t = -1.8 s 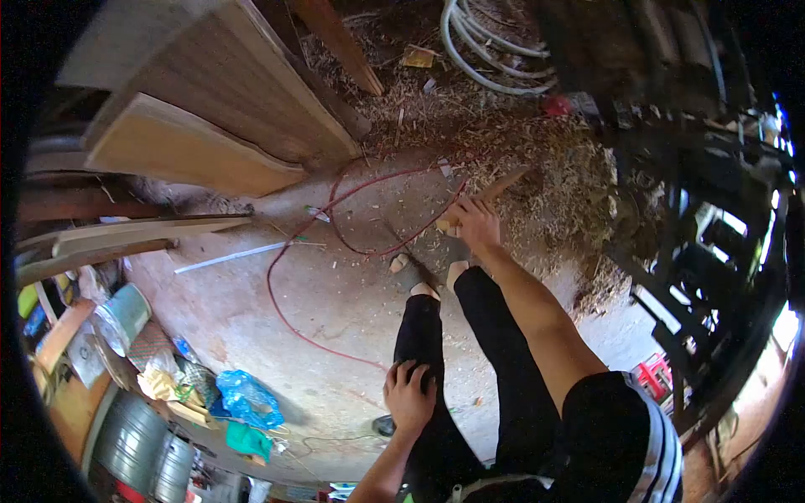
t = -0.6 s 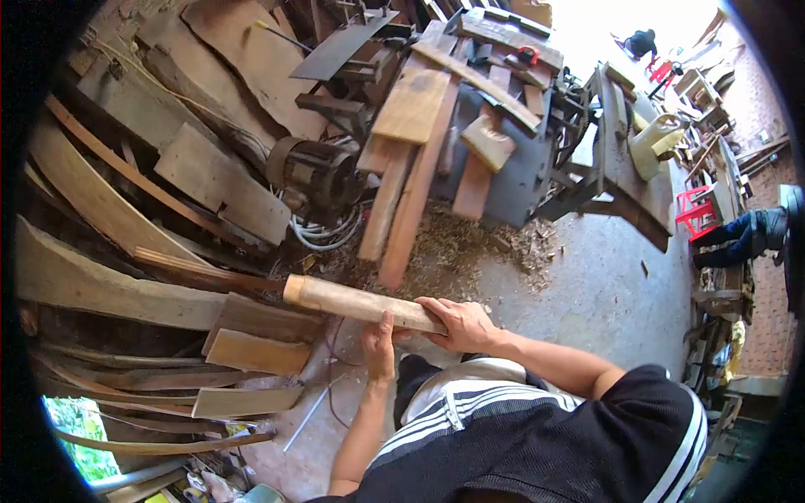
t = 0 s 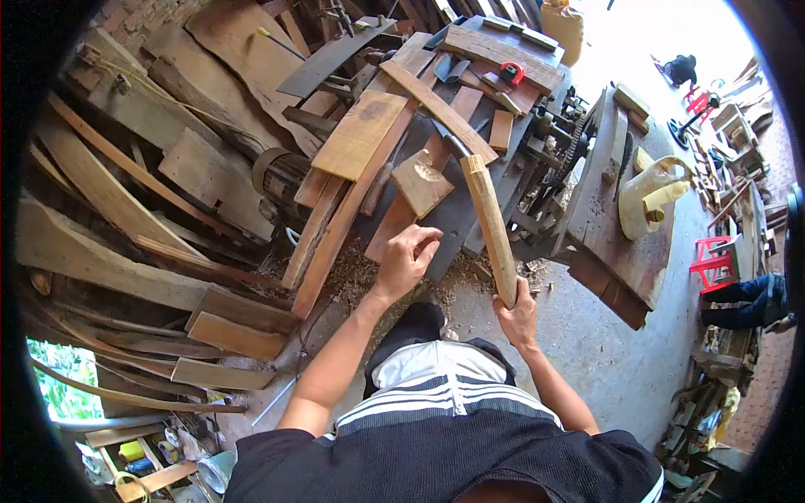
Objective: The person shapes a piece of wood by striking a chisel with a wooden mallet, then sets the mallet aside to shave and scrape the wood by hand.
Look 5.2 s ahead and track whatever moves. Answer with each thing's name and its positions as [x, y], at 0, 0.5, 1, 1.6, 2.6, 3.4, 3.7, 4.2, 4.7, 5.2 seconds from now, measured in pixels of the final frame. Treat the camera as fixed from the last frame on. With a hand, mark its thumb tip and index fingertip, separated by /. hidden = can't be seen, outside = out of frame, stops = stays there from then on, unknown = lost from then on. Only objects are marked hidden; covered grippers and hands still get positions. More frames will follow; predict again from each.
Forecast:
curved wooden stick mallet: [492, 229] [532, 179] [531, 134] [488, 130] [453, 113] [446, 157] [451, 144] [448, 134] [447, 117] [392, 69]
narrow chisel with dark wooden handle: [379, 184] [379, 184] [379, 184] [379, 184] [377, 97] [385, 129] [377, 122] [378, 117] [389, 120] [402, 122]
left hand: [436, 244]/[439, 235] [466, 148]/[488, 140] [488, 115]/[499, 108] [373, 204]/[367, 188] [362, 68]/[367, 82] [391, 98]/[387, 109] [374, 91]/[373, 104] [387, 87]/[384, 99] [409, 94]/[403, 105] [428, 91]/[420, 88]
right hand: [496, 299]/[509, 280] [532, 237]/[546, 223] [540, 188]/[546, 175] [514, 180]/[517, 167] [476, 162]/[484, 147] [456, 182]/[448, 181] [456, 172]/[451, 171] [472, 174]/[472, 156] [473, 166]/[473, 141] [456, 100]/[429, 44]

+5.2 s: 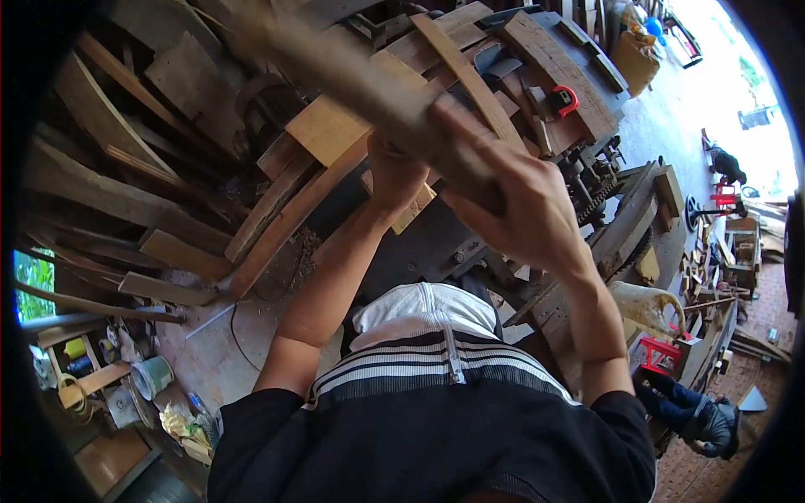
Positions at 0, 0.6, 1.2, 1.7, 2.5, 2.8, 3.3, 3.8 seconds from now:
curved wooden stick mallet: [384, 107] [361, 127] [463, 156] [458, 135] [443, 109] [380, 97] [449, 105] [479, 123]
narrow chisel with dark wooden handle: [392, 146] [372, 139] [352, 132] [382, 125] [364, 129] [371, 147] [353, 160] [381, 156]
left hand: [442, 124]/[433, 114] [423, 146]/[408, 135] [391, 109]/[377, 124] [427, 115]/[402, 118] [402, 115]/[385, 117] [411, 132]/[396, 119] [362, 128]/[349, 138] [420, 137]/[403, 144]
right hand: [466, 192]/[467, 87] [439, 223]/[420, 130] [464, 215]/[486, 169] [458, 207]/[482, 161] [449, 191]/[472, 126] [445, 187]/[442, 84] [459, 178]/[481, 106] [469, 192]/[500, 104]

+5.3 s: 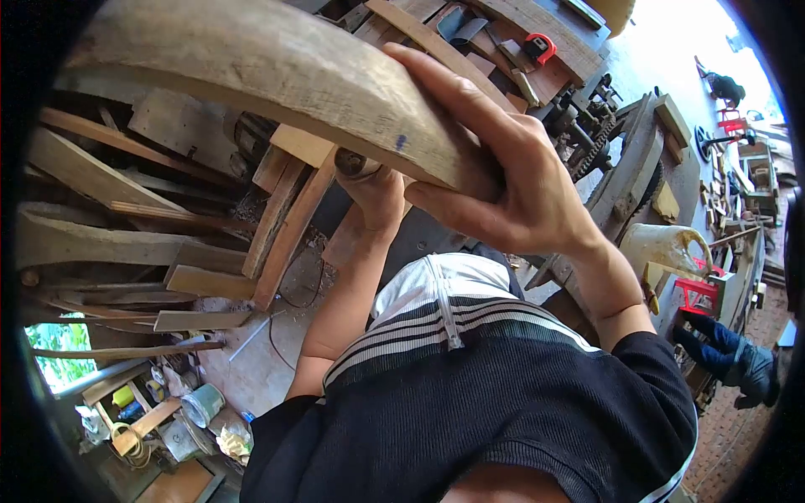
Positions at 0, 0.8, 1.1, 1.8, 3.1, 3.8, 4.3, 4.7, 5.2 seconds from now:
curved wooden stick mallet: [327, 101] [508, 111] [540, 126] [554, 147] [478, 144] [477, 145] [474, 147] [477, 150] [470, 150]
narrow chisel with dark wooden handle: [357, 165] [336, 121] [350, 120] hidden hidden hidden hidden hidden hidden
wide-blade chisel with wooden handle: [473, 112] [473, 112] [473, 112] [462, 66] [325, 161] [343, 148] [335, 155] [332, 149] [338, 151]
left hand: [395, 150]/[345, 141] [286, 120]/[316, 118] [363, 114]/[374, 112] [475, 85]/[475, 67] [313, 123]/[311, 141] [330, 123]/[304, 121] [337, 133]/[312, 131] [310, 125]/[272, 135] [329, 120]/[319, 122]
right hand: [420, 207]/[392, 72] [506, 155]/[514, 122] [530, 161]/[537, 134] [543, 185]/[554, 155] [482, 190]/[492, 154] [477, 188]/[489, 153] [474, 189]/[486, 154] stops

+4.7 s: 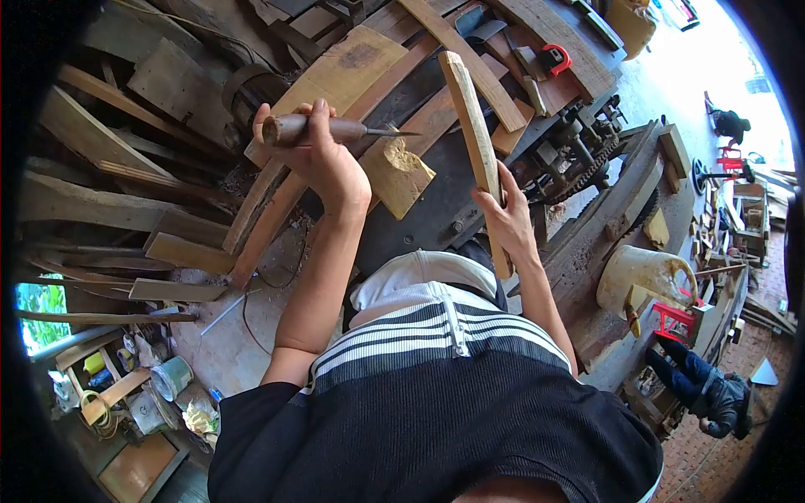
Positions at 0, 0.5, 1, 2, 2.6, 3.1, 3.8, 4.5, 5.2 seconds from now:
curved wooden stick mallet: [479, 151] [472, 149] [494, 112] [453, 81] [519, 86] [595, 75] [522, 87] [479, 100] [477, 102]
wide-blade chisel with wooden handle: [333, 130] [340, 133] [414, 140] [402, 122] [424, 145] [436, 157] [321, 114] [324, 121] [324, 110]
left hand: [315, 101]/[272, 107] [336, 99]/[324, 99] [456, 127]/[437, 132] [434, 100]/[421, 110] [464, 128]/[447, 136] [481, 145]/[455, 143] [329, 79]/[320, 91] [319, 81]/[315, 94] [329, 71]/[321, 85]
right hand: [474, 193]/[489, 161] [468, 193]/[484, 161] [491, 171]/[506, 129] [484, 209]/[504, 115] [513, 201]/[540, 126] [542, 207]/[570, 136] [508, 186]/[534, 125] [483, 189]/[505, 124] [480, 189]/[501, 129]

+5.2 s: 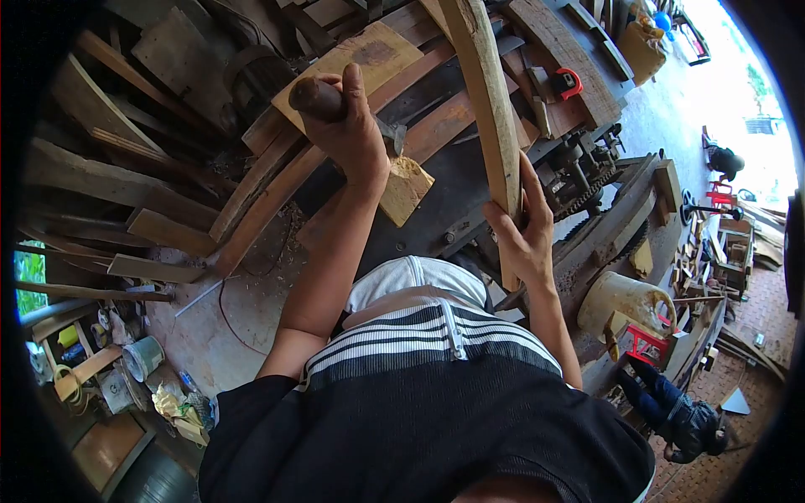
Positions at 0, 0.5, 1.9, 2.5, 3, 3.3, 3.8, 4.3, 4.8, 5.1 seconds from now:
curved wooden stick mallet: [496, 123] [508, 99] [471, 121] [481, 133] [485, 136] [491, 142] [509, 124] [510, 135] [525, 128] [472, 120]
wide-blade chisel with wooden handle: [340, 108] [364, 97] [332, 121] [335, 99] [387, 93] [401, 76] [487, 155] [473, 186] [463, 190] [446, 179]
left hand: [353, 69]/[340, 82] [400, 68]/[377, 77] [310, 78]/[306, 93] [327, 45]/[318, 67] [410, 62]/[393, 75] [411, 31]/[418, 40] [525, 182]/[522, 153] [526, 198]/[498, 181] [505, 195]/[482, 181] [495, 189]/[479, 171]
right hand: [487, 211]/[514, 153] [490, 163]/[528, 71] [473, 194]/[496, 137] [481, 199]/[500, 155] [481, 197]/[501, 161] [481, 196]/[502, 166] [502, 197]/[517, 168] [508, 198]/[521, 166] [513, 194]/[534, 161] [486, 252]/[528, 176]

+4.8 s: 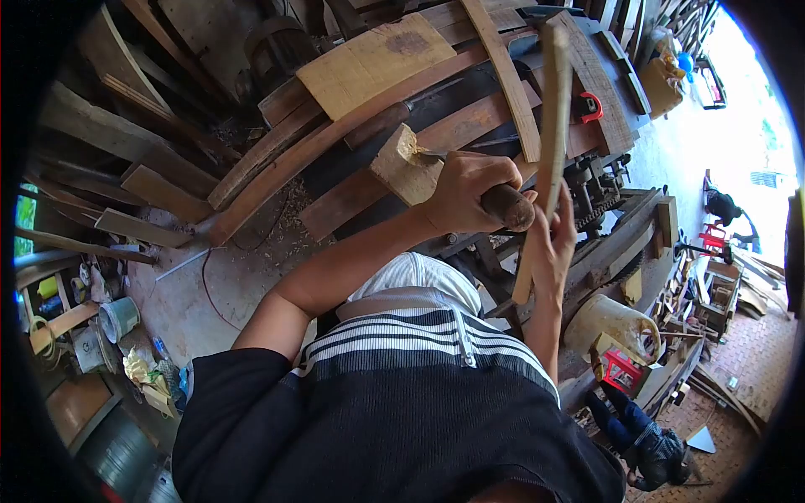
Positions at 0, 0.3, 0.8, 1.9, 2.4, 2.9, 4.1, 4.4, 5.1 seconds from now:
curved wooden stick mallet: [553, 145] [514, 128] [677, 166] [593, 128] [564, 124] [572, 115] [458, 115] [592, 129] [591, 139]
wide-blade chisel with wooden handle: [488, 194] [474, 180] [477, 178] [474, 171] [465, 158] [414, 101] [474, 179] [487, 199] [465, 178]
left hand: [528, 205]/[509, 188] [519, 198]/[509, 179] [511, 197]/[504, 175] [513, 182]/[498, 161] [513, 163]/[498, 146] [451, 84]/[446, 101] [478, 172]/[472, 161] [521, 219]/[510, 194] [504, 170]/[486, 169]
right hand: [533, 206]/[555, 177] [505, 258]/[557, 191] [530, 258]/[593, 206] [540, 239]/[590, 201] [508, 249]/[571, 191] [525, 226]/[581, 182] [486, 252]/[535, 182] [541, 224]/[588, 184] [530, 235]/[590, 179]

